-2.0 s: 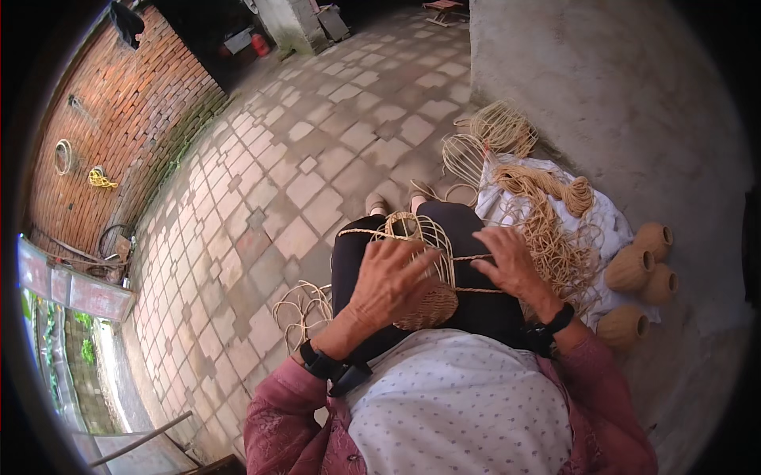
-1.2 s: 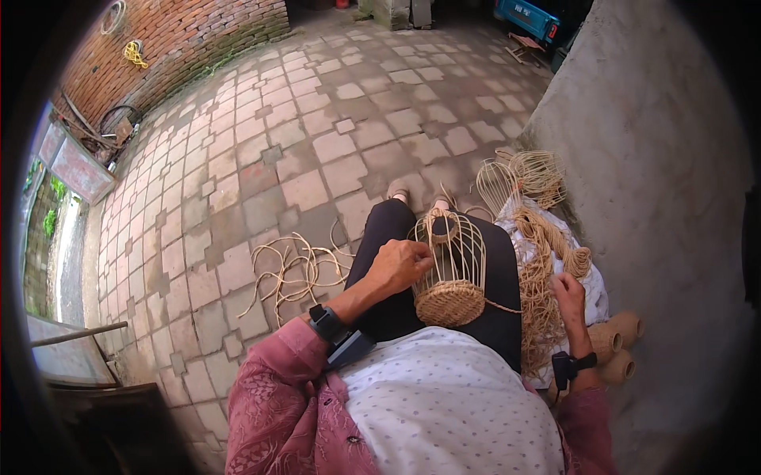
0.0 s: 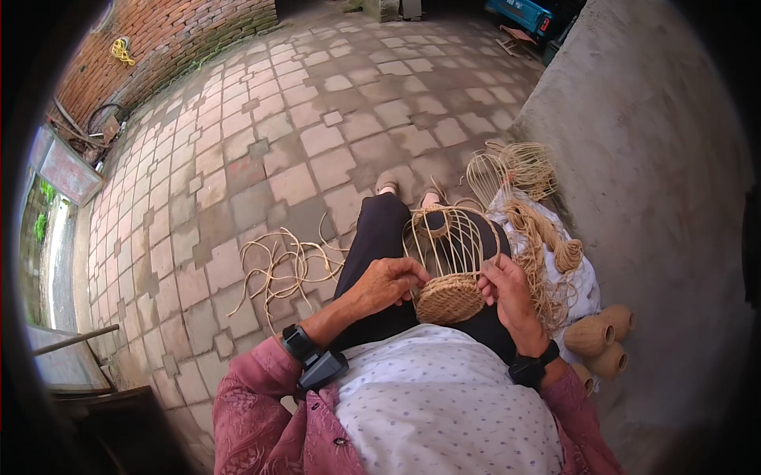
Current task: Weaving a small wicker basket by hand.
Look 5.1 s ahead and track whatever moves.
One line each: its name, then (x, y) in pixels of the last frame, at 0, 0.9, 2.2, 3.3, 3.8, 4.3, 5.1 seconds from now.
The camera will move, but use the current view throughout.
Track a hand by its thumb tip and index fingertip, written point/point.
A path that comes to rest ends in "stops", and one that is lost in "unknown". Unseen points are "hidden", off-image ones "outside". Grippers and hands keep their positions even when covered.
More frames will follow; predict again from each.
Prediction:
twisted weaving strand: (495, 243) (446, 217) (485, 252) (483, 286) (470, 302) (478, 308) (477, 260)
left hand: (417, 278)/(426, 277) (445, 264)/(438, 263) (460, 274)/(452, 269) (435, 305)/(424, 283) (436, 306)/(436, 278) (413, 296)/(421, 291) (420, 264)/(429, 263)
right hand: (487, 261)/(485, 271) (445, 232)/(451, 228) (493, 246)/(492, 248) (528, 256)/(513, 261) (474, 306)/(477, 307) (479, 307)/(483, 312) (495, 278)/(469, 263)

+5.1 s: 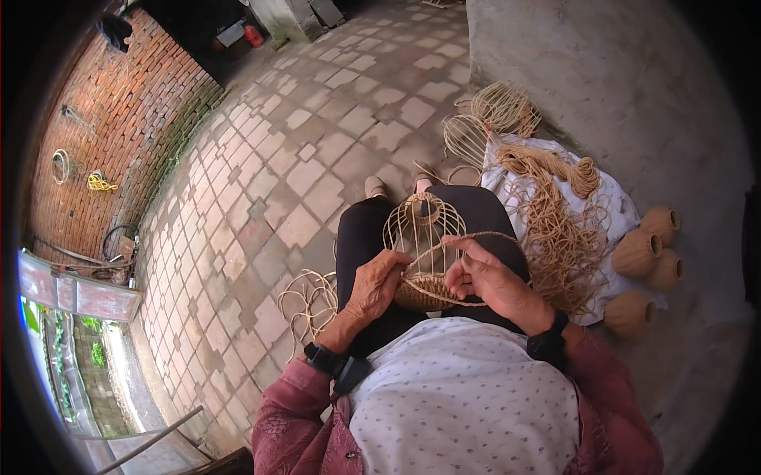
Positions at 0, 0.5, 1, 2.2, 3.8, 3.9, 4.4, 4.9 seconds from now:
twisted weaving strand: (452, 241) (442, 231) (411, 228) (457, 203) (455, 208) (454, 207) (438, 215) (481, 246)
left hand: (400, 267)/(408, 262) (409, 270)/(407, 268) (400, 266)/(403, 261) (434, 268)/(427, 264) (444, 274)/(440, 271) (444, 275)/(441, 271) (432, 289)/(422, 274) (432, 286)/(424, 271)
right hand: (469, 256)/(446, 247) (443, 224)/(440, 231) (418, 246)/(419, 242) (444, 212)/(444, 211) (458, 220)/(460, 220) (453, 222)/(454, 222) (438, 234)/(440, 222) (498, 253)/(497, 257)

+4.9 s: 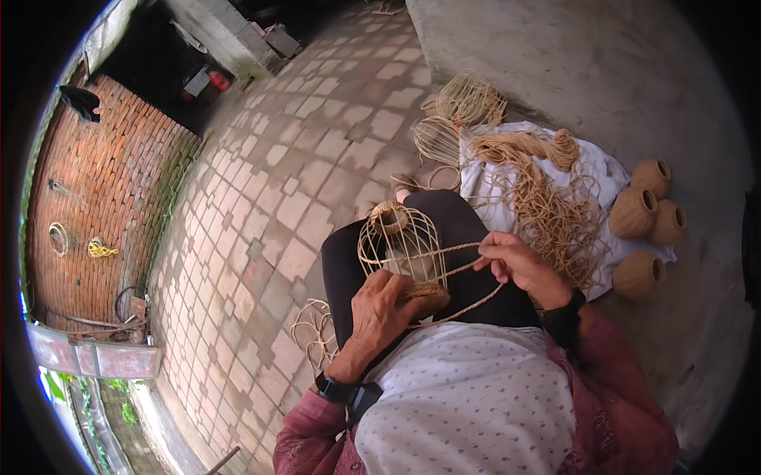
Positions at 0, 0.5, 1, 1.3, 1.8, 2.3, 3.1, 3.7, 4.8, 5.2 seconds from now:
twisted weaving strand: (461, 247) (424, 218) (409, 213) (428, 263) (449, 252) (463, 233) (451, 220) (459, 250) (388, 236) (419, 233)
left hand: (418, 296)/(407, 284) (434, 289)/(425, 283) (426, 299)/(411, 282) (420, 301)/(410, 280) (420, 295)/(412, 280) (425, 280)/(423, 276) (417, 269)/(417, 261) (391, 265)/(390, 263) (421, 297)/(405, 279) (419, 304)/(404, 288)
right hand: (479, 250)/(480, 254) (425, 232)/(429, 228) (417, 241)/(416, 231) (441, 266)/(440, 261) (456, 250)/(461, 251) (474, 230)/(484, 225) (469, 234)/(471, 220) (497, 237)/(495, 224) (404, 254)/(400, 243) (435, 253)/(422, 233)

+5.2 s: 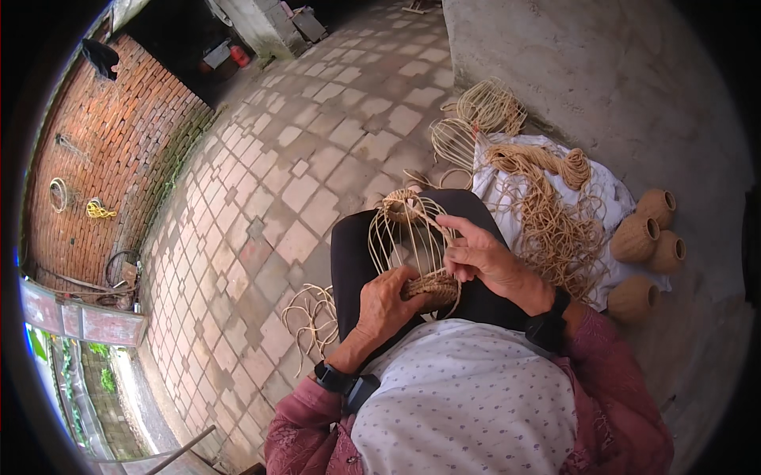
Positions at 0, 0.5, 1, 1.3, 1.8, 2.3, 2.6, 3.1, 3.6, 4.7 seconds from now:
twisted weaving strand: (438, 226) (479, 219) (426, 220) (412, 215) (453, 231) (450, 232) (461, 229) (431, 216) (422, 218) (463, 213)
left hand: (427, 297)/(414, 279) (437, 272)/(432, 269) (446, 286)/(438, 272) (427, 287)/(412, 268) (433, 286)/(440, 270) (399, 335)/(403, 328) (403, 274)/(400, 269) (439, 261)/(431, 257) (425, 286)/(409, 264) (423, 263)/(420, 260)
right hand: (452, 248)/(440, 227) (480, 232)/(475, 240) (431, 236)/(431, 237) (423, 231)/(419, 220) (470, 232)/(463, 231) (464, 234)/(463, 239) (478, 238)/(478, 244) (438, 218)/(440, 217) (425, 228)/(425, 219) (454, 223)/(448, 228)

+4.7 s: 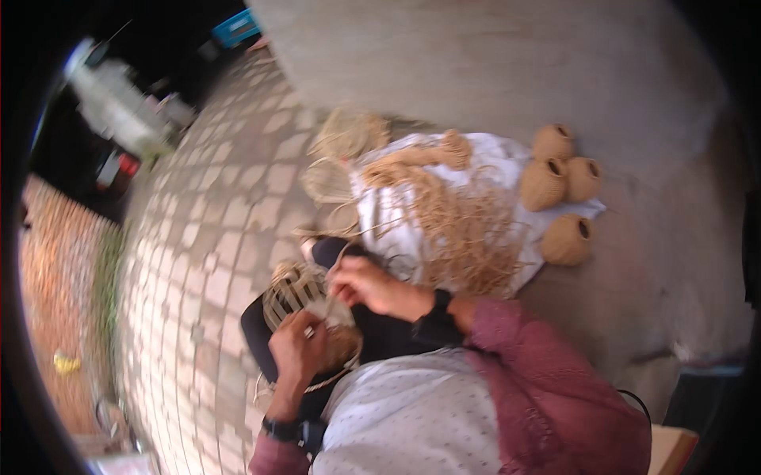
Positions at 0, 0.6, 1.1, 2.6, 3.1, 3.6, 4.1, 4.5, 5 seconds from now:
twisted weaving strand: (338, 261) (302, 280) (357, 266) (340, 294) (369, 291) (348, 274) (308, 272) (304, 295) (367, 274)
left hand: (320, 324)/(317, 322) (340, 337)/(320, 323) (330, 337)/(313, 327) (326, 336)/(318, 324) (330, 320)/(333, 304) (325, 324)/(327, 302) (322, 321)/(312, 315) (325, 343)/(313, 336) (323, 345)/(307, 327)
right hand: (332, 275)/(331, 280) (314, 298)/(312, 290) (364, 278)/(362, 286) (372, 273)/(357, 265) (355, 309)/(354, 314) (341, 289)/(342, 289) (315, 297)/(314, 292) (314, 309)/(306, 295) (362, 287)/(362, 295)

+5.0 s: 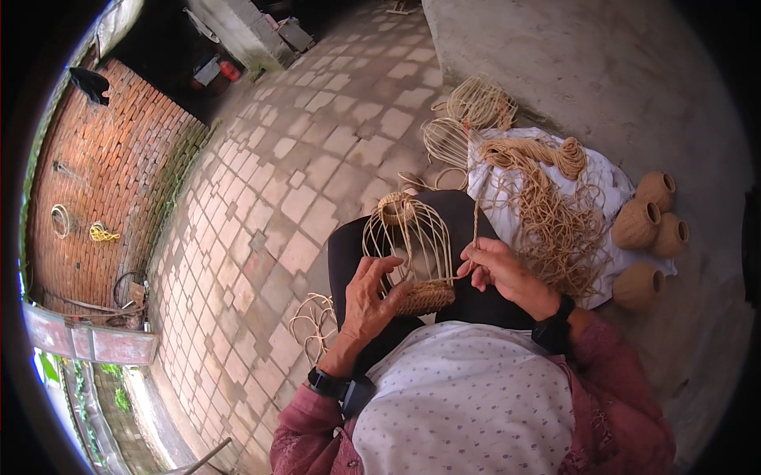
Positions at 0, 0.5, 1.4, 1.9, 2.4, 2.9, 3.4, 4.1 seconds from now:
twisted weaving strand: (474, 237) (429, 210) (465, 242) (453, 217) (402, 220) (474, 273) (447, 226) (431, 256)
left hand: (411, 291)/(401, 268) (429, 275)/(424, 275) (420, 304)/(411, 288) (434, 279)/(429, 276) (431, 299)/(413, 277) (424, 301)/(410, 284) (435, 276)/(427, 274) (422, 298)/(407, 279)
right hand: (467, 248)/(461, 256) (427, 236)/(429, 234) (467, 258)/(457, 259) (441, 228)/(442, 228) (415, 233)/(409, 216) (476, 270)/(477, 278) (446, 234)/(447, 234) (433, 259)/(429, 252)

